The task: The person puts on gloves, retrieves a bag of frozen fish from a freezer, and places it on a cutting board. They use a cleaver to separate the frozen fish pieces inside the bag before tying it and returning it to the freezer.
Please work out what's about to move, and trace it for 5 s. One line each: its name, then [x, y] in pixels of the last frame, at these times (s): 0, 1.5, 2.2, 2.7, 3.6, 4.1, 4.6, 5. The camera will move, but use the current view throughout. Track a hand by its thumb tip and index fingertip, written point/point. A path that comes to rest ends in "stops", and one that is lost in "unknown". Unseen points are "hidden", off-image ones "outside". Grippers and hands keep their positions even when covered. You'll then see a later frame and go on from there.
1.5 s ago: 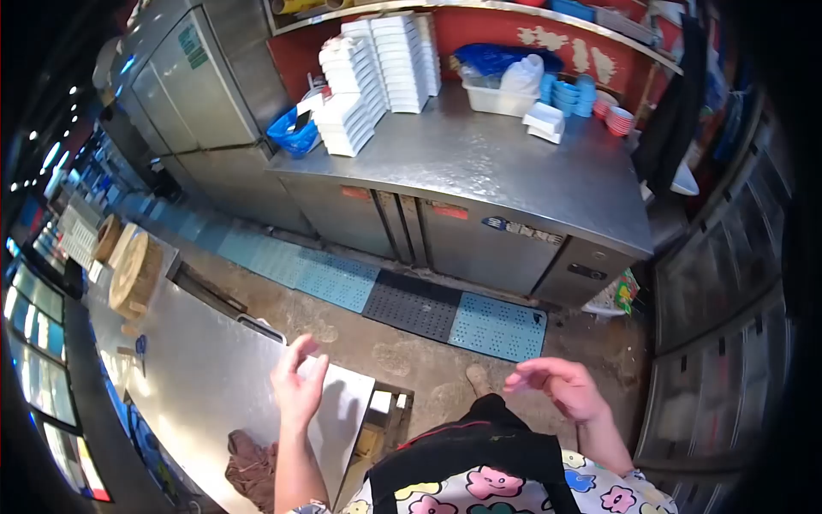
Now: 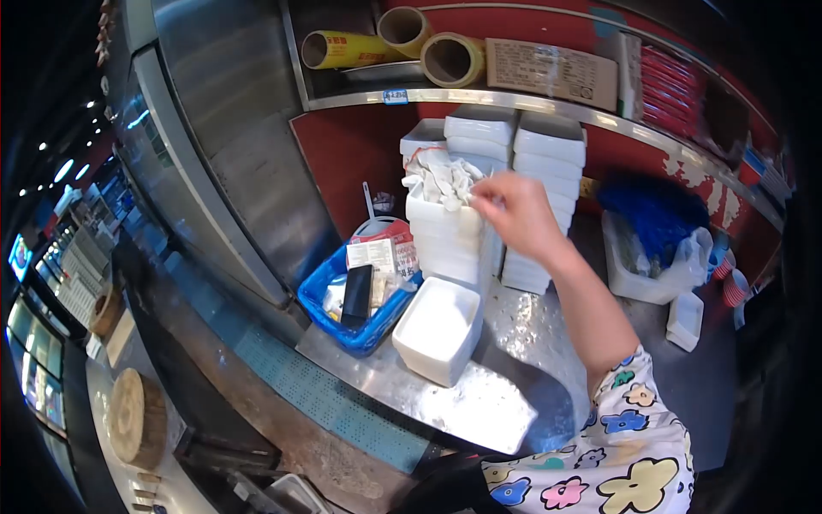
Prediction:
left hand: [376, 486]/[366, 476] [288, 365]/[309, 363] [306, 374]/[295, 361] [302, 368]/[306, 356] [279, 377]/[290, 349] [223, 369]/[222, 356] [212, 395]/[223, 353] [266, 362]/[260, 347]
right hand: [475, 206]/[475, 196] [311, 354]/[322, 359] [320, 366]/[325, 366] [315, 393]/[312, 389] [316, 419]/[312, 420] [289, 432]/[293, 436] [272, 365]/[286, 366] [271, 429]/[286, 409]

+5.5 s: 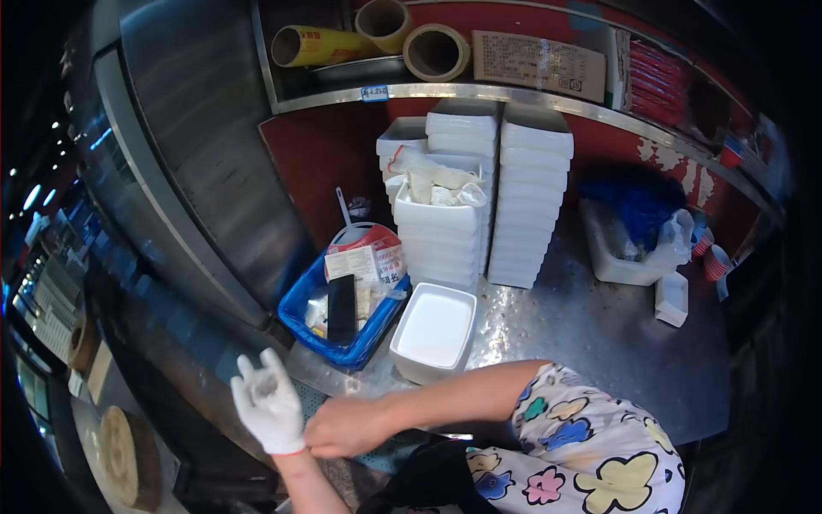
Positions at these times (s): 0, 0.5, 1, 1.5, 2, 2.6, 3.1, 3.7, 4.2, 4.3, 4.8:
left hand: [236, 379]/[242, 357] [281, 397]/[296, 392] [287, 387]/[272, 343] [224, 414]/[229, 395] [184, 465]/[189, 458] [186, 465]/[208, 446] [167, 394]/[175, 398] [147, 350]/[153, 350] [120, 334]/[125, 337] [104, 334]/[109, 333] [131, 330]/[129, 325]
right hand: [321, 451]/[327, 444] [462, 118]/[471, 125] [323, 82]/[338, 115] [221, 387]/[215, 372] [185, 445]/[181, 441] [149, 408]/[152, 415] [151, 336]/[152, 339] [148, 351]/[151, 350] [118, 313]/[119, 318] [113, 311]/[116, 315] [117, 320]/[120, 322]

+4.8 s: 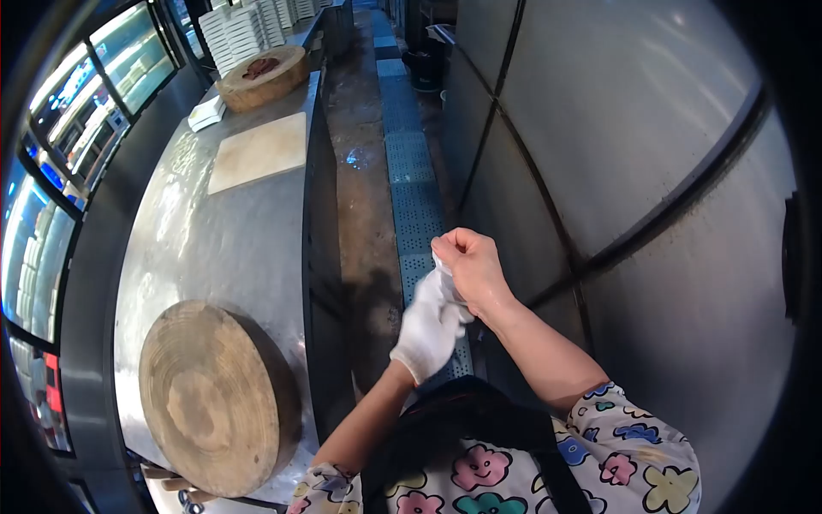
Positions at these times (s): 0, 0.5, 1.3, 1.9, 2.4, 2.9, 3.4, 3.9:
left hand: [454, 310]/[453, 287] [378, 222]/[389, 229] [358, 122]/[359, 114] [380, 56]/[386, 56] [362, 24]/[377, 26] [296, 63]/[327, 57] [207, 150]/[229, 124] [178, 166]/[191, 168]
right hand: [432, 242]/[435, 254] [364, 208]/[366, 208] [375, 140]/[385, 135] [376, 51]/[385, 49] [393, 37]/[395, 45] [333, 49]/[332, 54] [246, 143]/[248, 135] [234, 171]/[237, 164]

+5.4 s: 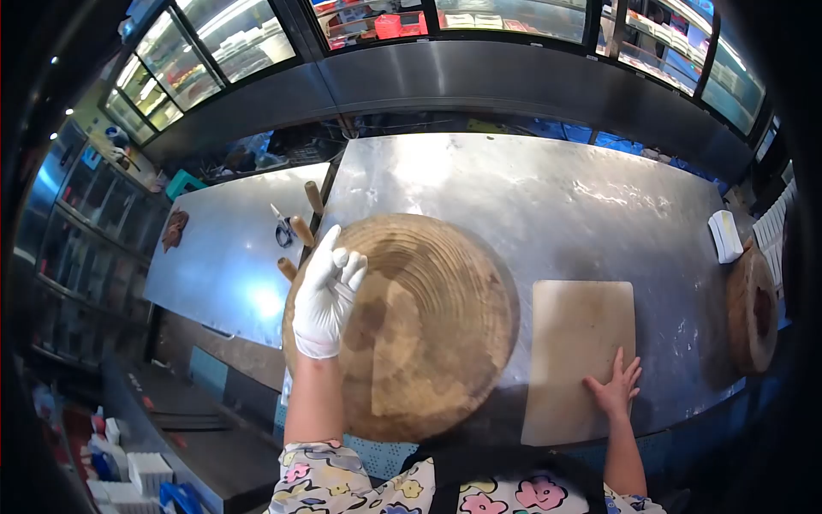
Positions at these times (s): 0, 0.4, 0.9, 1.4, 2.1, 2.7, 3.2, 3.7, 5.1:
wooden-handled cleaver: [313, 197] [316, 199] [301, 114] [647, 322] hidden hidden hidden hidden hidden
left hand: [330, 257]/[337, 229] [316, 184]/[295, 164] [269, 76]/[271, 75] [579, 221]/[586, 222] [734, 451]/[737, 437] unknown
right hand: [587, 384]/[625, 348] [584, 389]/[623, 352] [584, 386]/[623, 351] [593, 445]/[598, 435] unknown

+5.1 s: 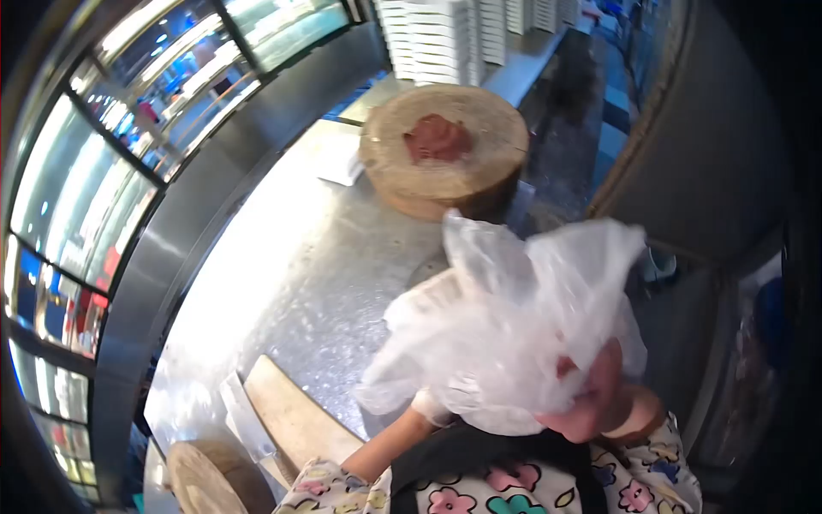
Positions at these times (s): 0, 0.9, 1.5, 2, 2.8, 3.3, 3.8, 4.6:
translucent white bag of frozen fish: [507, 328] [349, 221] hidden hidden hidden hidden hidden hidden
left hand: [478, 377]/[480, 350] [466, 236]/[450, 188] [683, 268]/[685, 255] [709, 259]/[709, 261] [691, 282]/[690, 287] [686, 282]/[691, 285] unknown
right hand: [525, 391]/[534, 367] [339, 231]/[344, 222] unknown

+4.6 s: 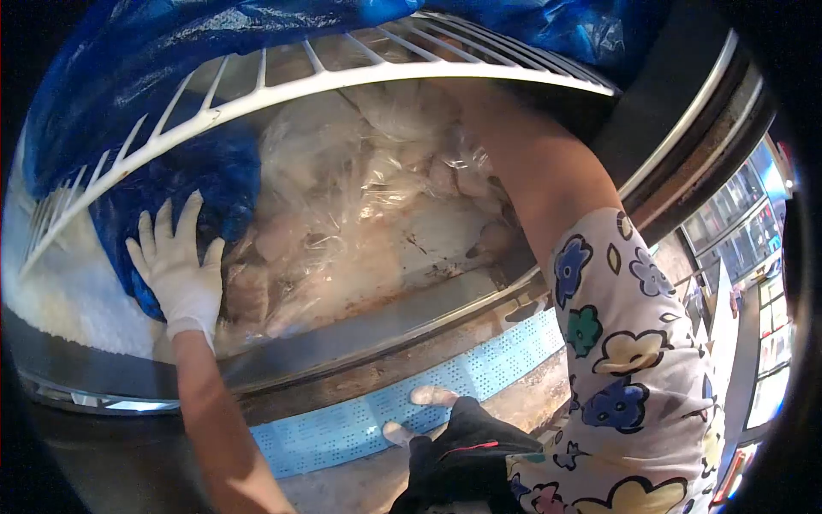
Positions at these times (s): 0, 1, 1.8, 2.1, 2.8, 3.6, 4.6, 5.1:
steel freezer door: [122, 463] [122, 463] [122, 463] [122, 463] [122, 463] [122, 463] [122, 463] outside
clear bag of dark frozen meat: [469, 167] [469, 167] [496, 160] [470, 164] [518, 149] [518, 149] [518, 149] hidden
clear bag of pale frozen pieces: [321, 206] [321, 206] [321, 206] [321, 206] [321, 212] [344, 216] [483, 268] hidden
left hand: [209, 244]/[192, 194] [208, 246]/[194, 197] [206, 248]/[193, 200] [205, 249]/[193, 201] [206, 247]/[192, 202] [216, 275]/[193, 229] [508, 404]/[443, 405] [614, 509]/outside
right hand: [373, 57]/[382, 42] [384, 108]/[396, 79] [485, 157]/[482, 140] [468, 107]/[484, 102] [343, 190]/[344, 187] [293, 248]/[299, 202] [420, 457]/[398, 459] [601, 467]/[594, 473]

